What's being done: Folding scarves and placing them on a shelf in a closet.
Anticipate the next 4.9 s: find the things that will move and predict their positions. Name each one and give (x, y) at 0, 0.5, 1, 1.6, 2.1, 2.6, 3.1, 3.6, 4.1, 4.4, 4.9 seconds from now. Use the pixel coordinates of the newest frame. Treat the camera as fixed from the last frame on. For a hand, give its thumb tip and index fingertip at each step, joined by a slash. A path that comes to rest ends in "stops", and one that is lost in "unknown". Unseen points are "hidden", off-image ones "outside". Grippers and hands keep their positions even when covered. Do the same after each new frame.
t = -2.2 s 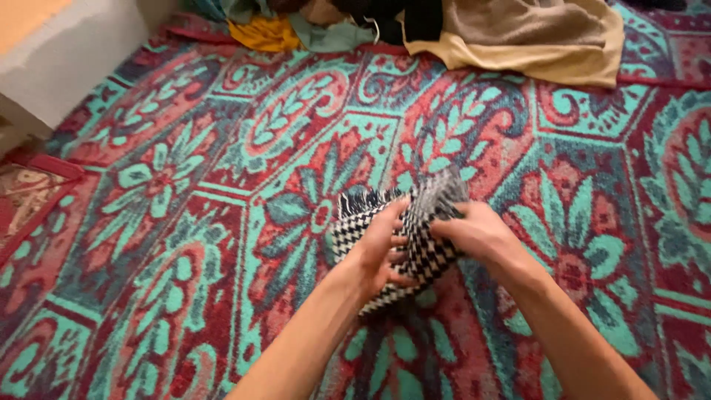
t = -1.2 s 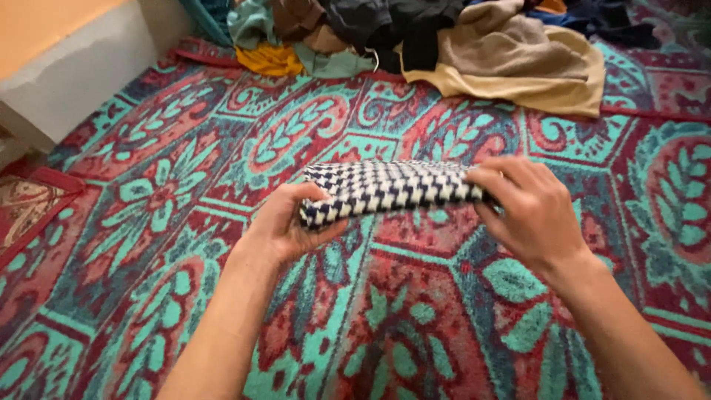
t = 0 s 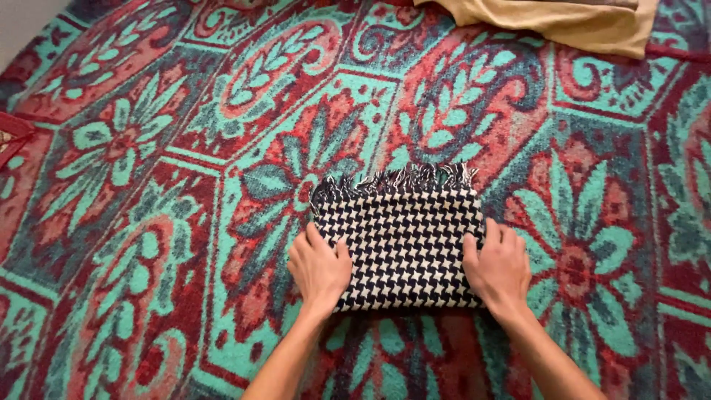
black and white houndstooth scarf: (400, 242) (403, 242) (397, 217) (376, 128) outside outside outside outside outside outside outside
left hand: (344, 244)/(312, 226) (347, 261)/(323, 257) (328, 216)/(332, 210) (260, 122)/(282, 127) outside unknown
right hand: (467, 237)/(486, 222) (459, 247)/(468, 256) (459, 207)/(458, 210) (484, 99)/(470, 120) outside outside outside outside outside outside outside

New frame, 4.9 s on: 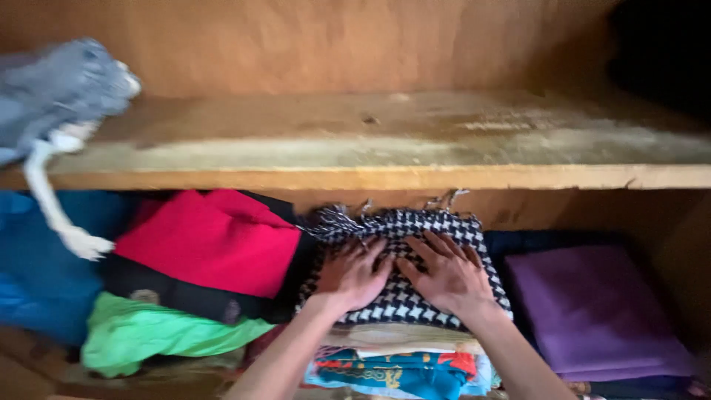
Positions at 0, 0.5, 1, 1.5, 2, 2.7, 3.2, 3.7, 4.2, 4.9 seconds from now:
left hand: (390, 258)/(386, 243) (254, 294)/(266, 290) outside outside outside outside outside outside outside unknown
right hand: (401, 257)/(408, 240) (328, 293)/(331, 278) outside unknown

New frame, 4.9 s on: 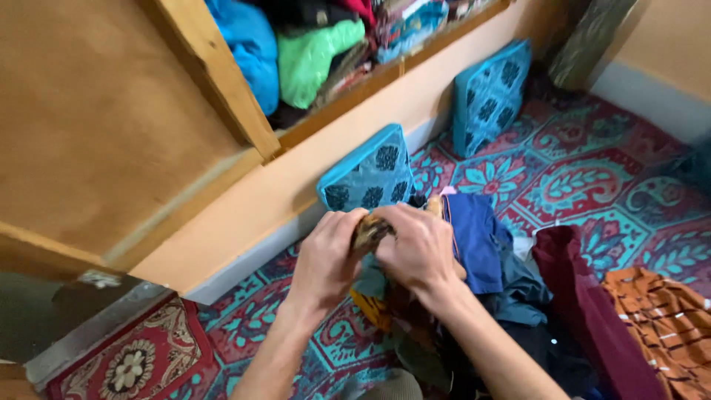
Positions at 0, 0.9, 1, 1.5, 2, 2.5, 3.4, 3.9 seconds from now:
brown and orange plaid scarf: (373, 233) outside outside outside outside outside outside outside
left hand: (353, 243)/(364, 213) outside outside outside outside outside outside outside
right hand: (391, 231)/(371, 219) outside outside outside outside outside outside outside

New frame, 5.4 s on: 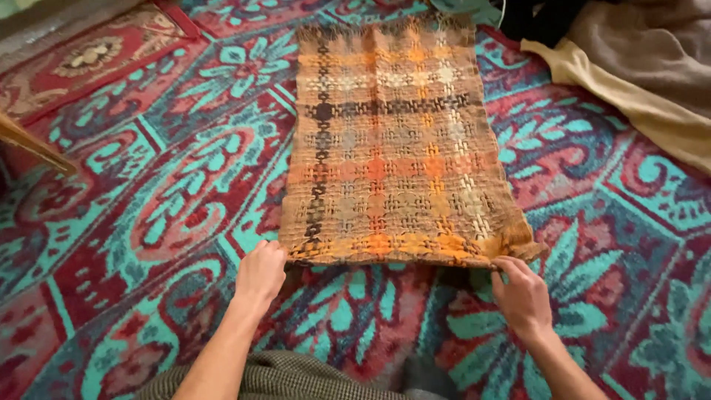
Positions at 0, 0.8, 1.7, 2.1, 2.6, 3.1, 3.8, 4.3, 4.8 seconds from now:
left hand: (270, 266)/(274, 269) (355, 222)/(342, 199) (375, 146)/(368, 131) (371, 101)/(366, 85) (345, 95)/(335, 79) (356, 47)/(350, 37) (355, 52)/(348, 40) (300, 34)/(286, 27) (344, 72)/(329, 62)
right hand: (494, 273)/(495, 259) (502, 225)/(529, 216) (433, 148)/(438, 133) (389, 105)/(395, 87) (392, 74)/(397, 58) (411, 66)/(421, 52) (442, 32)/(445, 9) (401, 53)/(408, 40) (434, 43)/(452, 34)

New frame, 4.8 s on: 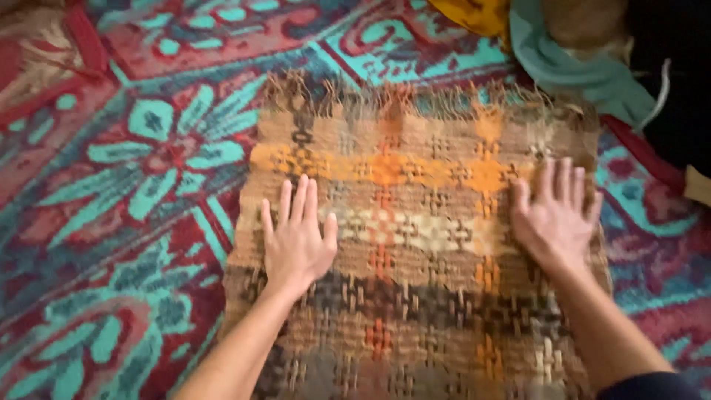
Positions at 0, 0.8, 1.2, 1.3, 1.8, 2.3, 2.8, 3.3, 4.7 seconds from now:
brown and orange plaid scarf: (417, 300) (417, 300) (417, 300) (417, 300) (414, 308) (406, 333) outside (417, 376) (411, 294)
left hand: (334, 214)/(312, 179) outside outside outside outside outside unknown
right hand: (517, 179)/(554, 156) outside outside outside outside outside unknown

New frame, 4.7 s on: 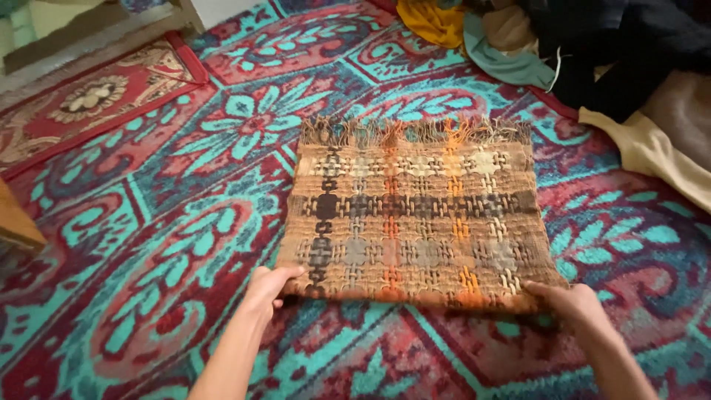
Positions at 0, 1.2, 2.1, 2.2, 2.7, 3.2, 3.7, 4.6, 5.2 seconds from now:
brown and orange plaid scarf: (417, 213) (418, 295) (422, 283) stops
left hand: (303, 271)/(289, 273) (316, 232)/(316, 210) (341, 218)/(330, 200) (327, 197)/(319, 176) (410, 285)/(413, 255) (380, 388)/(378, 343) (308, 377)/(287, 336) (343, 210)/(334, 188) (309, 349)/(292, 310)
right hand: (524, 287)/(545, 309) (479, 240)/(484, 214) (440, 231)/(450, 204) (468, 207)/(479, 180) (407, 286)/(416, 256) (395, 380)/(405, 340) outside/(525, 371) (458, 228)/(468, 201) (508, 380)/(533, 334)

